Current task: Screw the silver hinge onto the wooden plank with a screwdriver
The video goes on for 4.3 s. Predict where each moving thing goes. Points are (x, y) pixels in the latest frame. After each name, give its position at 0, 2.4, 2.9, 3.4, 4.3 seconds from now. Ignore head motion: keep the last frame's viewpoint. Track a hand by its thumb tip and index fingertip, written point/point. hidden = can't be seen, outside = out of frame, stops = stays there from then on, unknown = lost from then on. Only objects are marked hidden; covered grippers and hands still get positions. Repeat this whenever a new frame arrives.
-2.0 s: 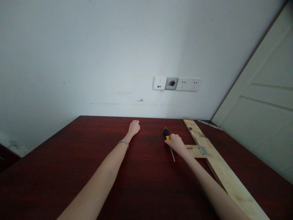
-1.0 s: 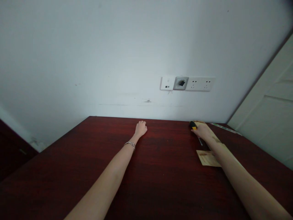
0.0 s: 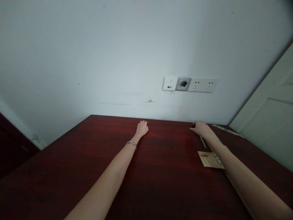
wooden plank with hinged small block: (222, 159) (222, 159) (222, 159) (222, 159) (228, 169)
left hand: (146, 126)/(147, 125) (144, 131)/(145, 127) (144, 131)/(145, 127) (165, 135)/(165, 130) (213, 168)/(212, 147)

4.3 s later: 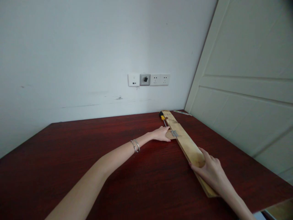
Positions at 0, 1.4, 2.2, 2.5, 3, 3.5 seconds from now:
wooden plank with hinged small block: (185, 141) (136, 151) (138, 151) (138, 151) (140, 155) (140, 155)
left hand: (171, 142)/(171, 128) (118, 155)/(123, 138) (121, 154)/(127, 138) (121, 156)/(126, 136) (128, 127)/(129, 127) (132, 125)/(134, 126)
right hand: (192, 162)/(198, 149) (135, 176)/(143, 160) (138, 177)/(147, 161) (134, 177)/(146, 157) (147, 136)/(153, 132) (134, 144)/(139, 142)

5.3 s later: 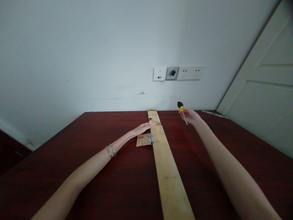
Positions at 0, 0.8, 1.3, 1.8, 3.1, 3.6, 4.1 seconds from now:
black and yellow screwdriver: (182, 111) (162, 109) (158, 112) (160, 111) (153, 115) stops
left hand: (154, 125)/(155, 125) (147, 149)/(148, 130) (146, 149)/(147, 135) stops
right hand: (182, 109)/(179, 111) (159, 106)/(161, 106) (156, 111)/(162, 98) (159, 112)/(168, 93) (153, 116)/(159, 98) stops

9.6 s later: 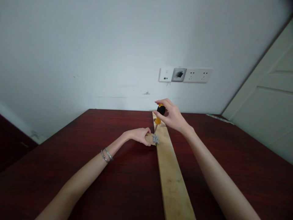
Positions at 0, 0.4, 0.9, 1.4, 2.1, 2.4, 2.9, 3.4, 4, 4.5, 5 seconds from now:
right hand: (157, 113)/(155, 104) (157, 111)/(159, 99) (155, 113)/(155, 101) (156, 111)/(155, 102) (158, 113)/(155, 101) (159, 112)/(156, 100) (158, 113)/(155, 100) (156, 114)/(156, 101) (156, 112)/(155, 103) (158, 112)/(155, 100) (159, 114)/(156, 99)

